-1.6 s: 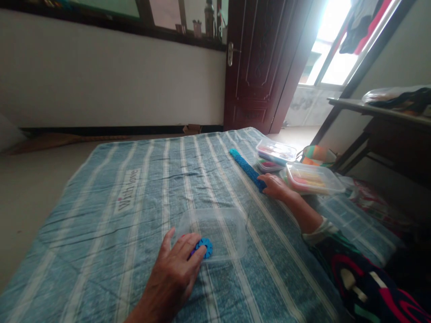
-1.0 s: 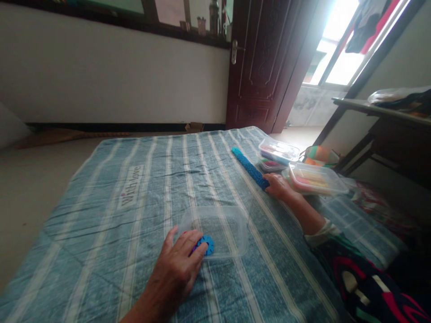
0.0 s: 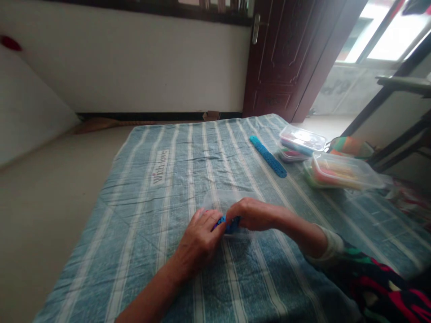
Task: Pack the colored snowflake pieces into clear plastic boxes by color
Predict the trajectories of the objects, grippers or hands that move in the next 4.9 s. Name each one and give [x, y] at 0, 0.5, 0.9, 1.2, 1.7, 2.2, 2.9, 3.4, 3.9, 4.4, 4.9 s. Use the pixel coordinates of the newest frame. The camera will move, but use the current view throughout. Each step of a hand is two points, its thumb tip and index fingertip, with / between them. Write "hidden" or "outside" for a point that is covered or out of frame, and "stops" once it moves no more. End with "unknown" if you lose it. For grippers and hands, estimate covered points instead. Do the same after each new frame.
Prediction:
bunch of blue snowflake pieces: hidden hidden hidden hidden hidden [277, 168] [277, 169] [278, 170] [249, 214] [238, 226] [239, 227]
left hand: [219, 230]/[227, 224] [219, 230]/[225, 225] [219, 231]/[226, 225] [219, 229]/[228, 222] [223, 228]/[236, 222] [221, 228]/[231, 226] [220, 229]/[231, 225] [219, 230]/[231, 226] [227, 230]/[233, 228] [223, 233]/[232, 221] [216, 238]/[220, 221]
right hand: [240, 224]/[229, 230] [234, 224]/[225, 226] [237, 226]/[220, 223] [236, 223]/[221, 223] [234, 223]/[221, 223] [280, 170]/[272, 162] [282, 173]/[274, 164] [281, 174]/[276, 168] [253, 220]/[246, 218] [245, 225]/[236, 227] [247, 224]/[235, 227]

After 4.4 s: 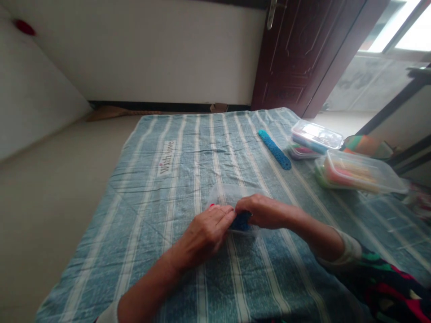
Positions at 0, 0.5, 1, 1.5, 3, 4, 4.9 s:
left hand: [228, 226]/[238, 215] [220, 230]/[225, 214] [223, 234]/[224, 216] [219, 235]/[225, 216] [211, 225]/[221, 216] [216, 222]/[220, 217] [226, 234]/[238, 222]

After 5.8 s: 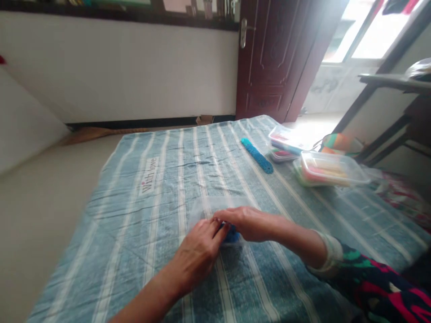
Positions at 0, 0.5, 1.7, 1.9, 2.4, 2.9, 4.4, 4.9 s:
bunch of blue snowflake pieces: hidden hidden [266, 166] [266, 166] [267, 166] [270, 166] [240, 234] [240, 234]
left hand: [220, 238]/[233, 225] [223, 233]/[235, 228] [219, 238]/[230, 230] [219, 236]/[230, 229] [217, 237]/[230, 229] [220, 236]/[232, 228] [227, 236]/[230, 233] [225, 236]/[227, 235]
right hand: [235, 228]/[216, 227] [230, 228]/[217, 227] [269, 171]/[264, 164] [269, 171]/[264, 164] [269, 171]/[265, 164] [271, 170]/[268, 163] [245, 239]/[226, 228] [243, 239]/[225, 226]

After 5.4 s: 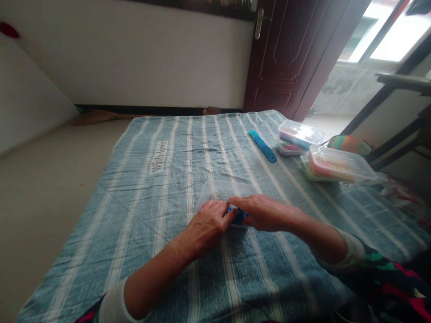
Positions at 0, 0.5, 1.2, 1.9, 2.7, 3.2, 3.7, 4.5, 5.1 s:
bunch of blue snowflake pieces: hidden hidden hidden hidden [267, 157] [269, 156] [269, 156] [264, 158] [249, 170]
left hand: [231, 218]/[235, 214] [226, 219]/[235, 211] [207, 201]/[212, 186] [230, 162]/[231, 161] [211, 167]/[209, 167] [211, 168]/[210, 168] [212, 169]/[211, 168] stops
right hand: [245, 221]/[231, 211] [246, 219]/[230, 206] [272, 171]/[269, 171] [272, 160]/[266, 157] [273, 161]/[264, 156] [275, 159]/[268, 156] [275, 158]/[270, 157] [267, 160]/[261, 159] [216, 197]/[217, 204]

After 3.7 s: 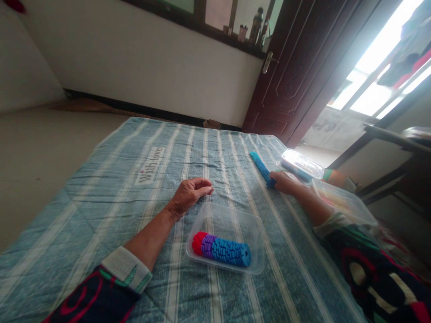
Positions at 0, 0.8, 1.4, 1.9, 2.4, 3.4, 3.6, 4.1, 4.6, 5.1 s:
bunch of blue snowflake pieces: [271, 181] [268, 184] [253, 196] [234, 209] [212, 226] [214, 226] [215, 226] [210, 225] [209, 224] [208, 222]
left hand: [214, 189]/[212, 187] [214, 190]/[212, 188] [214, 192]/[214, 190] [215, 193]/[215, 191] [215, 193]/[214, 191] [214, 193]/[215, 190] [215, 193]/[215, 190] [214, 193]/[214, 191] [202, 219]/[204, 214] [208, 229]/[215, 219]
right hand: [277, 184]/[271, 182] [272, 186]/[265, 185] [216, 224]/[214, 233] [212, 226]/[212, 232] [226, 224]/[220, 228] unknown

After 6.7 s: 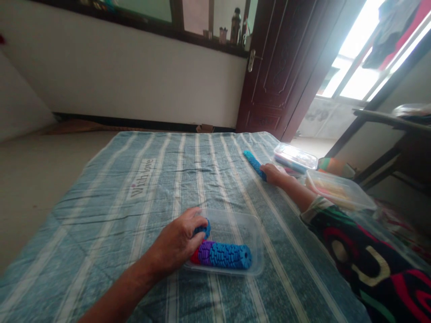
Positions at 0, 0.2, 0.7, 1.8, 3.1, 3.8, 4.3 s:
bunch of blue snowflake pieces: [264, 175] [265, 176] [232, 221] [210, 232] stops
left hand: [201, 233]/[207, 233] [201, 233]/[208, 233] [204, 235]/[209, 235] [209, 241]/[214, 231] [213, 233]/[216, 226] [208, 235]/[214, 226] [209, 235]/[214, 226]
right hand: [268, 176]/[262, 174] [269, 176]/[264, 175] [236, 220]/[234, 224] [218, 230]/[209, 233] [223, 214]/[219, 212] [264, 174]/[257, 171] [265, 172]/[260, 169]

